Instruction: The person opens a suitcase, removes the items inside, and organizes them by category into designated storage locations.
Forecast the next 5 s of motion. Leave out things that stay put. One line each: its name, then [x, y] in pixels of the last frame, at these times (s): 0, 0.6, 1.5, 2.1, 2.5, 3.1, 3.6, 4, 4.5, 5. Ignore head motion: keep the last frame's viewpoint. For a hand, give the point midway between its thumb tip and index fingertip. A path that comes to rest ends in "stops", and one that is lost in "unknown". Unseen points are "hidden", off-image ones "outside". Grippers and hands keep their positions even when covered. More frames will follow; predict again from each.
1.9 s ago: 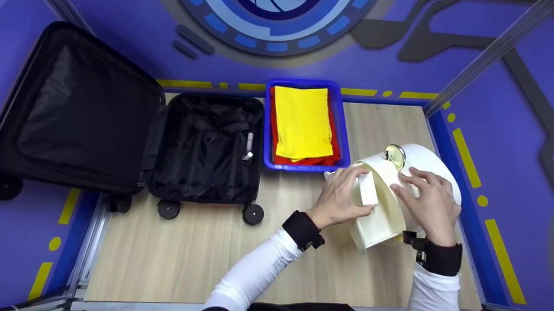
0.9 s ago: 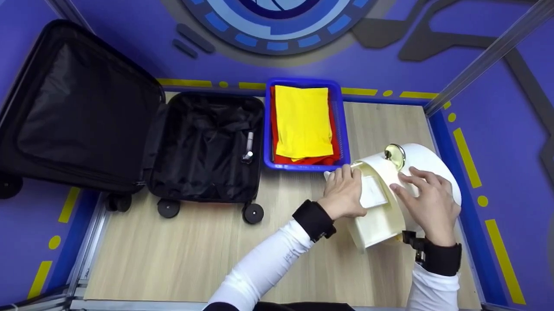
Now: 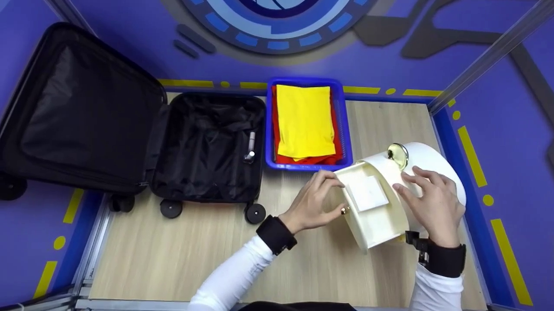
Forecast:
white top drawer with gold knob: [368, 206] [367, 206] [375, 202] [381, 197] stops
left hand: [346, 199] [344, 214] [367, 207] [383, 201] [383, 201] [370, 207] [369, 208] [361, 211] [343, 220] [340, 221]

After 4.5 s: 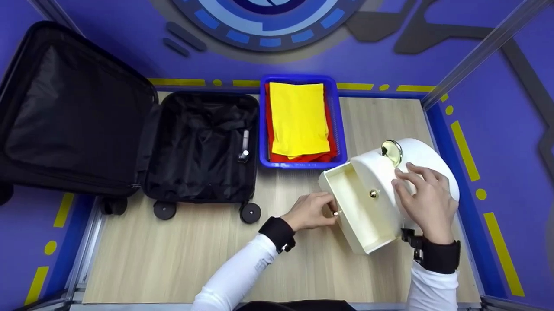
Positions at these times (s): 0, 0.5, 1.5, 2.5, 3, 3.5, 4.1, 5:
dark red cosmetic bottle with white cap: [243, 155] [243, 155] hidden [234, 137] [269, 127] [332, 156] [360, 199] hidden
left hand: [338, 218] [336, 218] [255, 150] [240, 141] [275, 131] [334, 163] [357, 202] [356, 208]

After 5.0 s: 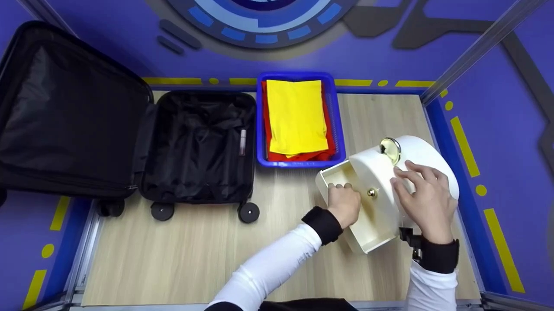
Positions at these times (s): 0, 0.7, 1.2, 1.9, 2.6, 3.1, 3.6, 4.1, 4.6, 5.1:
white middle drawer with gold knob: [362, 219] [362, 219] [362, 219] [354, 209] [361, 204] [364, 201] stops
left hand: [355, 206] [360, 189] [334, 200] [336, 218] [352, 209] [364, 205] [364, 203] [355, 203] stops

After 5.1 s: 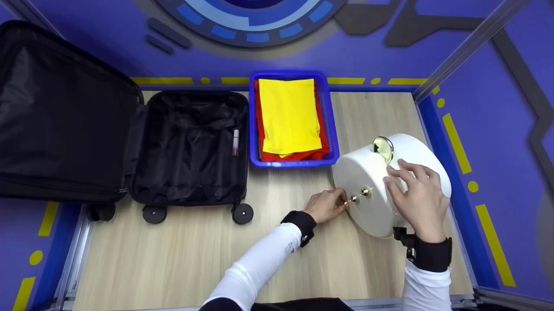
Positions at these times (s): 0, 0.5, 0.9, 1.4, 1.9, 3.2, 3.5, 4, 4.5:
white bottom drawer with gold knob: [347, 203] [348, 204] [348, 205] [343, 207] [336, 212] stops
left hand: [348, 206] [347, 207] [345, 208] [336, 213] [320, 219] [259, 140] [244, 135] [241, 151] [240, 148]

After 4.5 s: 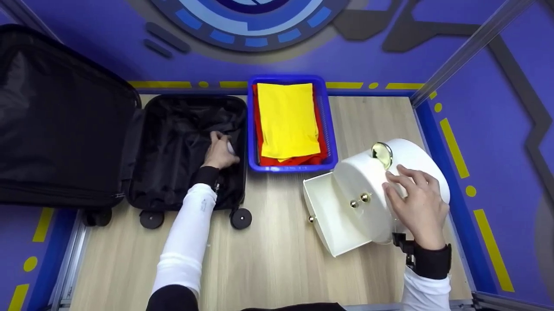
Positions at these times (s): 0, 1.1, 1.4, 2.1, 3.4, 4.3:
slim pale pink lip gloss tube: [230, 148] [291, 155] [318, 177] [335, 222] hidden hidden
left hand: [239, 152] [300, 157] [324, 185] [336, 222] [329, 197] [314, 222]

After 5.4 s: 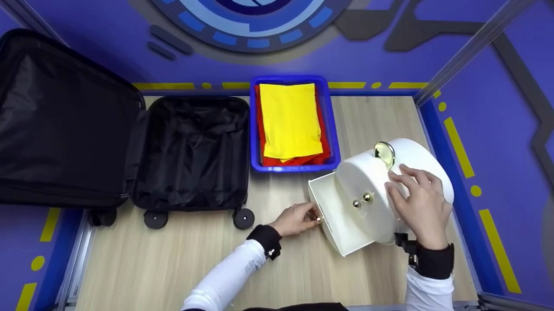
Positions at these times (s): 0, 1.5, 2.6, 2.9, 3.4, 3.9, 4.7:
white cosmetic organizer with gold ears: [397, 185] [397, 185] [397, 185] [397, 185] [397, 185] [397, 177] [383, 118]
white top drawer with gold knob: [371, 195] [371, 195] [371, 195] [371, 195] [371, 195] [363, 179] [373, 138]
white middle drawer with gold knob: [357, 203] [357, 203] [357, 203] [357, 203] [357, 203] [361, 198] [377, 149]
white bottom drawer with gold knob: [337, 215] [349, 209] [347, 206] [347, 206] [347, 206] [355, 186] [367, 157]
left hand: [321, 222] [348, 211] [272, 186] [250, 194] stops
right hand: [392, 183] [391, 184] [401, 182] [384, 190] [358, 200] [368, 181] [378, 129]

